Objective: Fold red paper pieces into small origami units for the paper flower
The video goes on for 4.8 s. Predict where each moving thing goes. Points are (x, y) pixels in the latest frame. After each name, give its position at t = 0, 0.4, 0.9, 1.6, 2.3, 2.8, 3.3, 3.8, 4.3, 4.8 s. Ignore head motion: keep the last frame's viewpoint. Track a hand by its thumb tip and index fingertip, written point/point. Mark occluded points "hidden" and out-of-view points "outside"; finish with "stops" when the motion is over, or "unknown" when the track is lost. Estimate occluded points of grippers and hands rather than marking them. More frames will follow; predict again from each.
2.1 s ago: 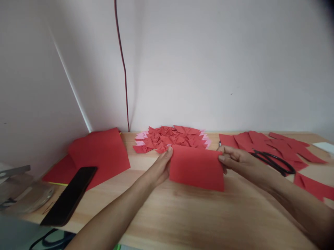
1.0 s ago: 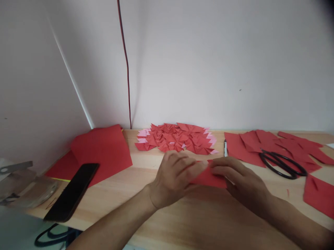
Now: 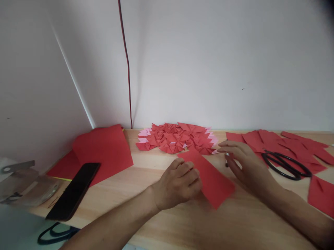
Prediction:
small red paper sheet: (207, 177) (205, 177) (205, 175) (201, 177) (201, 173) (200, 170) (202, 173) (201, 175) (202, 181) (202, 179)
left hand: (194, 178)/(196, 182) (195, 190)/(195, 194) (191, 189)/(193, 192) (175, 147)/(178, 142) (196, 188)/(198, 188) (197, 181)/(192, 184) (195, 179)/(196, 178) (195, 178)/(193, 177) (199, 185)/(201, 189) (200, 188)/(203, 182)
right hand: (228, 158)/(219, 153) (236, 159)/(228, 153) (228, 179)/(215, 164) (221, 190)/(213, 180) (225, 196)/(213, 177) (222, 174)/(222, 180) unknown

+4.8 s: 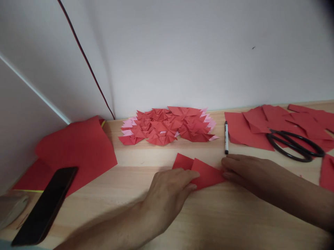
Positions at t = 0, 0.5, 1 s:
left hand: (195, 186)/(199, 178) (193, 185)/(199, 183) (192, 187)/(195, 186)

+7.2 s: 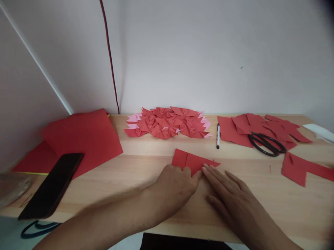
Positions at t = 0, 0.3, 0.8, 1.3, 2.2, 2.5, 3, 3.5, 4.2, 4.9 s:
left hand: (189, 183)/(199, 172) (178, 188)/(192, 178) (179, 188)/(174, 193) unknown
right hand: (210, 194)/(202, 171) (209, 193)/(201, 172) (211, 194)/(202, 172) (209, 193)/(199, 173) (219, 188)/(213, 168) (203, 196)/(197, 177) (214, 185)/(207, 172) (195, 176)/(208, 185) (204, 170)/(230, 183) (198, 202)/(187, 179)

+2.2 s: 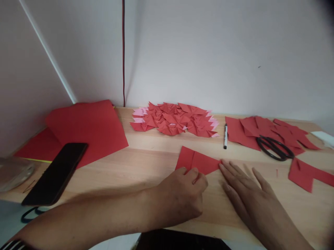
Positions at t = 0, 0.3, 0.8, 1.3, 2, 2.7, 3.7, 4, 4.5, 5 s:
left hand: (198, 193)/(195, 192) (199, 196)/(195, 194) (194, 192)/(191, 197) (193, 190)/(194, 194) (192, 191)/(191, 198) (197, 195)/(200, 188) (196, 190)/(187, 191) (187, 187)/(178, 190) (185, 188)/(176, 192) (185, 188)/(175, 193)
right hand: (227, 188)/(220, 167) (210, 194)/(203, 175) (223, 184)/(214, 170) (202, 174)/(215, 184) (212, 169)/(239, 183) (205, 200)/(195, 176) (212, 198)/(203, 172) (200, 205)/(192, 179) (202, 204)/(192, 183) (224, 191)/(219, 170)

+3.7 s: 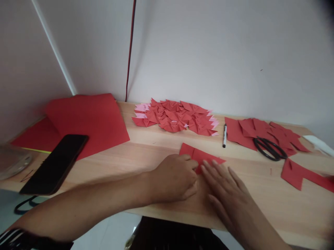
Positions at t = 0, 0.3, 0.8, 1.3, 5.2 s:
left hand: (196, 185)/(187, 185) (188, 181)/(179, 184) (186, 182)/(177, 186) (185, 182)/(176, 187) unknown
right hand: (210, 192)/(203, 168) (199, 199)/(192, 174) (200, 199)/(192, 178) (222, 186)/(218, 168) (201, 204)/(194, 178)

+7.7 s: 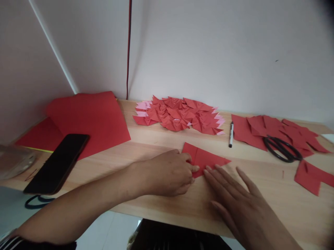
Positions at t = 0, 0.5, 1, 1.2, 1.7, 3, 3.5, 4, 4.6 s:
right hand: (214, 199)/(205, 174) (234, 187)/(226, 165) (208, 195)/(202, 169) (220, 189)/(216, 164) (211, 189)/(201, 165) (229, 196)/(223, 167) (226, 195)/(220, 170) (233, 187)/(227, 166) (228, 186)/(221, 166)

